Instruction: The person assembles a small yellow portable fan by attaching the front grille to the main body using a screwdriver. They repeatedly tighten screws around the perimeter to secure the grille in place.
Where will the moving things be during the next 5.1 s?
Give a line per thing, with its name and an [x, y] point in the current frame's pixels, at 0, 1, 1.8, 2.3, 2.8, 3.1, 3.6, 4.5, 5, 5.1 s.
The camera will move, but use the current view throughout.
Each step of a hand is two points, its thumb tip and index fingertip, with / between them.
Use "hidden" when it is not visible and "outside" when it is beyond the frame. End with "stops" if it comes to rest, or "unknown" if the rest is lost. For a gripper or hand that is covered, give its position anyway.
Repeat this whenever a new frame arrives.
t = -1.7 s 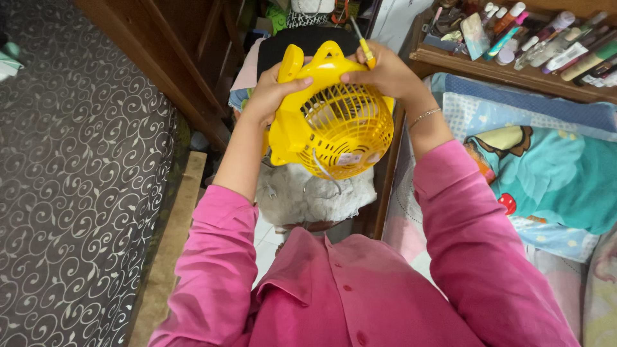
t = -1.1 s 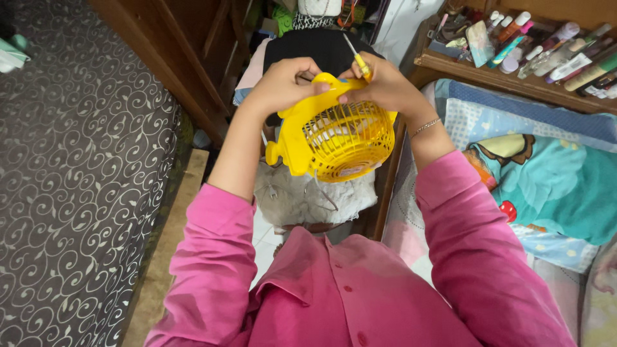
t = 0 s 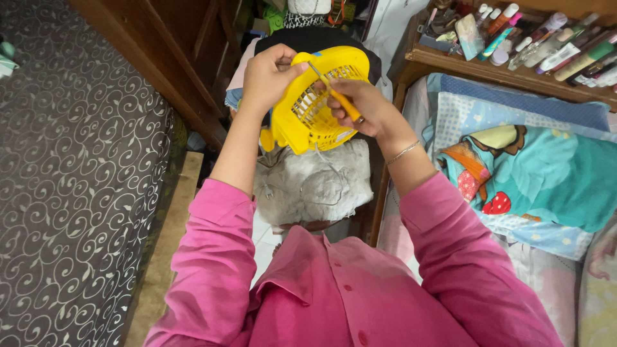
yellow-handled screwdriver: [335, 93] [331, 87] [337, 85] [334, 74] [332, 82] [342, 90] [338, 88] [337, 83] stops
left hand: [305, 66]/[297, 62] [308, 64]/[299, 59] [308, 56]/[299, 51] [308, 51]/[302, 48] [314, 65]/[303, 60] [310, 65]/[301, 61] stops
right hand: [334, 81]/[317, 90] [325, 92]/[317, 82] [339, 77]/[324, 75] [336, 74]/[324, 65] [334, 93]/[328, 70] [347, 79]/[330, 76] [341, 76]/[346, 63] [335, 81]/[346, 63] [334, 88]/[347, 68] [334, 82]/[348, 70]

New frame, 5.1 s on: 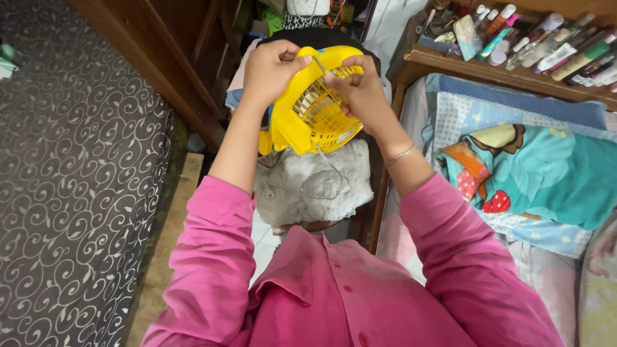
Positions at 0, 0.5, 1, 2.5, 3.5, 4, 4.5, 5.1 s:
small yellow portable fan: [315, 100] [314, 102] [317, 103] [324, 104] [325, 101] [324, 101] [332, 101] [323, 99]
yellow-handled screwdriver: [332, 79] [337, 86] [337, 87] [335, 87] [335, 86] [335, 83] [337, 84] [342, 89]
right hand: [333, 81]/[347, 69] [342, 71]/[340, 71] [342, 77]/[340, 66] [340, 80]/[343, 62] [328, 89]/[340, 67] [329, 89]/[347, 68] [342, 79]/[329, 71] [340, 83]/[331, 75]

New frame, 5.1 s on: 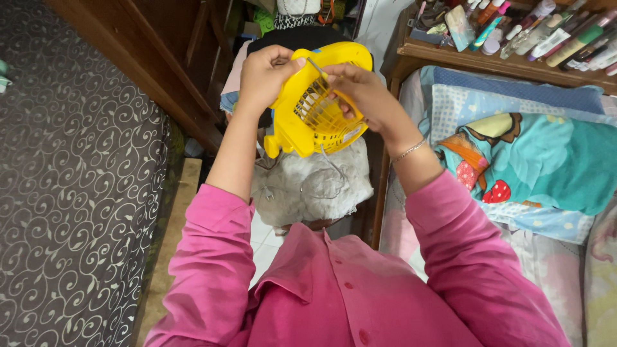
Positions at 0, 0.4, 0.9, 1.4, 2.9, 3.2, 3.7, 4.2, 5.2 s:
small yellow portable fan: [317, 99] [310, 104] [312, 106] [310, 102] [306, 101] [306, 99] [305, 100] [305, 100] [305, 121]
yellow-handled screwdriver: [335, 88] [337, 95] [334, 85] [340, 93] [332, 86] [335, 89] [331, 87] [330, 87] [334, 110]
left hand: [302, 61]/[295, 59] [308, 67]/[300, 61] [311, 63]/[300, 59] [314, 63]/[304, 57] [302, 64]/[292, 59] [302, 61]/[293, 56] [302, 61]/[293, 57] [302, 62]/[292, 56] [302, 93]/[292, 89]
right hand: [332, 82]/[323, 75] [331, 84]/[319, 87] [324, 90]/[324, 68] [334, 81]/[317, 77] [326, 90]/[340, 65] [337, 83]/[335, 68] [328, 93]/[341, 69] [333, 84]/[346, 74] [340, 101]/[330, 97]

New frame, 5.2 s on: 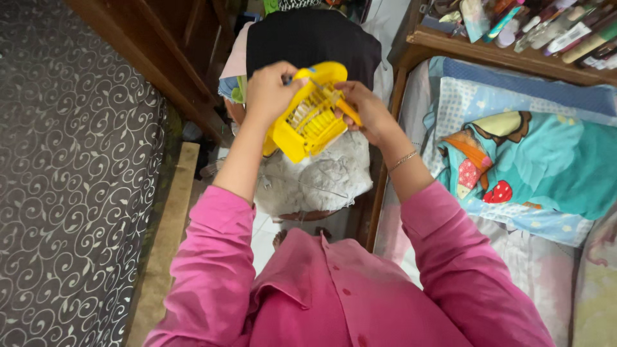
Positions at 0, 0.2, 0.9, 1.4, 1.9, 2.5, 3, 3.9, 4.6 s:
small yellow portable fan: [308, 112] [306, 135] [320, 164] [322, 159] [320, 160] [324, 162] [316, 159] [317, 164] [318, 172]
yellow-handled screwdriver: [338, 101] [336, 128] [335, 164] [328, 163] [333, 159] [323, 158] [332, 163] [354, 183] [343, 159]
left hand: [306, 81]/[296, 76] [303, 108]/[295, 103] [318, 149]/[311, 144] [317, 147]/[315, 135] [311, 149]/[314, 140] [313, 151]/[316, 141] [304, 143]/[306, 130] [322, 150]/[319, 135] [329, 156]/[316, 147]
right hand: [346, 92]/[335, 87] [334, 124]/[335, 112] [330, 163]/[329, 159] [321, 166]/[328, 165] [325, 160]/[326, 159] [319, 151]/[316, 154] [333, 162]/[330, 161] [351, 176]/[348, 180] [342, 155]/[339, 160]

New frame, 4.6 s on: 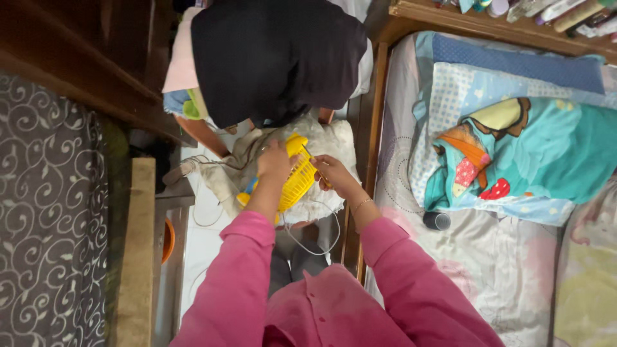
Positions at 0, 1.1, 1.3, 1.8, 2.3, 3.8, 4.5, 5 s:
small yellow portable fan: [287, 176] [263, 133] [253, 126] [248, 138] [243, 146] [237, 150] [235, 151] [232, 149]
yellow-handled screwdriver: [315, 163] [289, 134] [279, 142] [276, 142] [281, 139] [288, 135] [289, 138] [286, 132]
left hand: [298, 156]/[281, 145] [211, 110]/[187, 77] [209, 109]/[182, 72] [225, 122]/[188, 78] [234, 127]/[194, 89] [238, 121]/[197, 86] [237, 120]/[199, 88] [231, 118]/[191, 85]
right hand: [314, 159]/[311, 162] [285, 152]/[276, 133] [268, 156]/[256, 127] [265, 152]/[249, 120] [271, 139]/[256, 114] [283, 136]/[283, 107] [282, 123]/[292, 110] [285, 131]/[290, 105]

